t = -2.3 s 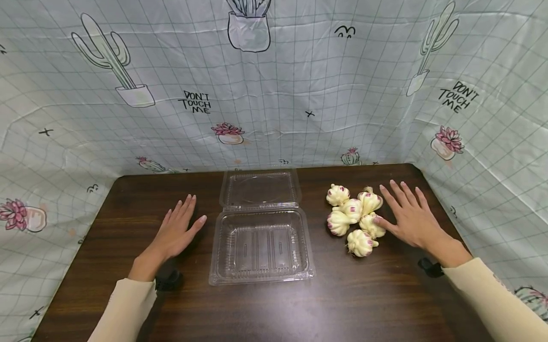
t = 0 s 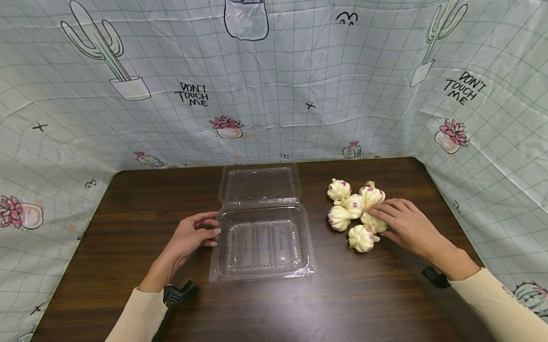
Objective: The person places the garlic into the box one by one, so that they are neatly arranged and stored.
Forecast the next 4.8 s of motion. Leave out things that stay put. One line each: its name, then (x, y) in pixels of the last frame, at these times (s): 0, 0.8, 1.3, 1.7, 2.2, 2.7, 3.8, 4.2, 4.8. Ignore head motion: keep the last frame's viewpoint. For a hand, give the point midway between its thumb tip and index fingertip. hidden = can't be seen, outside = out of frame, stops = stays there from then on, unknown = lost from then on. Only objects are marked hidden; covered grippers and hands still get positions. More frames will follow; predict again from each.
white garlic bulb with purple marks: (373, 220) (374, 213) (353, 213) (331, 212) (295, 215) (265, 218) (242, 231) (241, 235) (245, 233)
right hand: (374, 221) (373, 211) (353, 211) (331, 212) (297, 215) (268, 218) (243, 231) (241, 234) (256, 221)

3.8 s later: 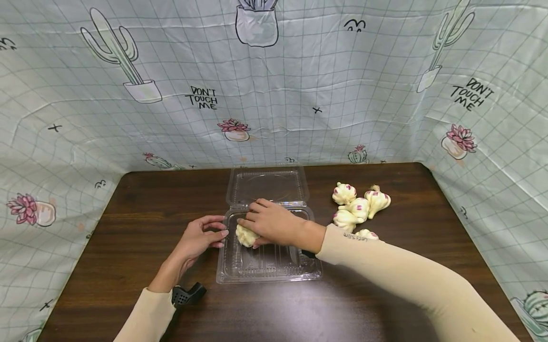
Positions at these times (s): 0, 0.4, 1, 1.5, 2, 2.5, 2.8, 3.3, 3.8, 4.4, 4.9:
right hand: (248, 233) (247, 236) (262, 223) (315, 217) (350, 228) (360, 235) (361, 236) (364, 241) (367, 243) (366, 243) (365, 238)

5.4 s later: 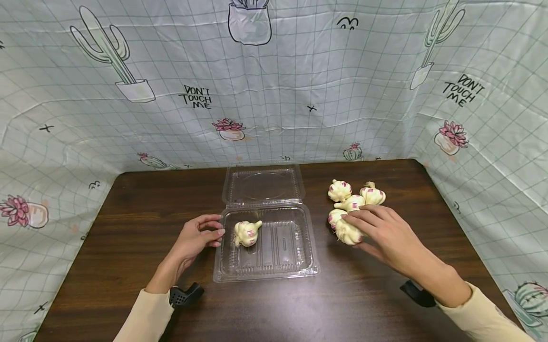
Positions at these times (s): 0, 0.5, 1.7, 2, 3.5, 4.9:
white garlic bulb with purple marks: (349, 231) (330, 226) (293, 222) (287, 222) (276, 238) (276, 238)
right hand: (350, 230) (330, 225) (294, 221) (288, 222) (277, 229) (343, 219)

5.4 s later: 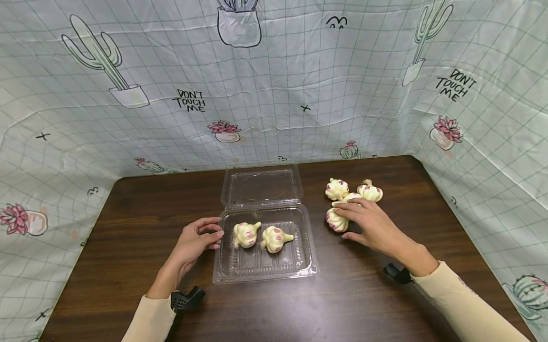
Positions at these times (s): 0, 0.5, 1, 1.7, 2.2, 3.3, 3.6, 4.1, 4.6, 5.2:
white garlic bulb with purple marks: (337, 219) (340, 226) (342, 230) (343, 228) (337, 222) (287, 229) (270, 238) (252, 248) (244, 258) (247, 259)
right hand: (339, 222) (340, 225) (339, 229) (338, 226) (332, 221) (285, 230) (269, 238) (251, 247) (244, 255) (254, 247)

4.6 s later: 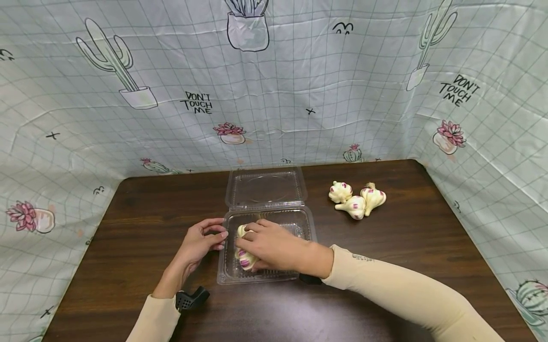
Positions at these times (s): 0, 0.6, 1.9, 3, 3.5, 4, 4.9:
white garlic bulb with purple marks: (355, 207) (355, 207) (355, 207) (354, 209) (354, 213) (344, 213) (305, 238)
right hand: (248, 256) (258, 248) (345, 210) (353, 210) (353, 212) (344, 213) (307, 237)

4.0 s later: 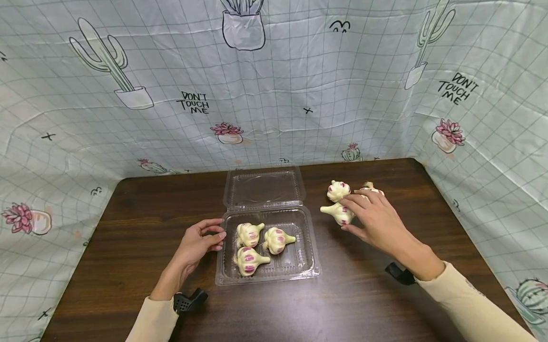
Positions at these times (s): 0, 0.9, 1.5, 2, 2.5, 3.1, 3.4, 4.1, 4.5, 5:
white garlic bulb with purple marks: (342, 213) (303, 238) (288, 254) (289, 257) stops
right hand: (343, 213) (304, 237) (288, 252) (288, 255) (294, 251) (327, 217) (345, 205) (366, 194) (371, 193) (371, 195)

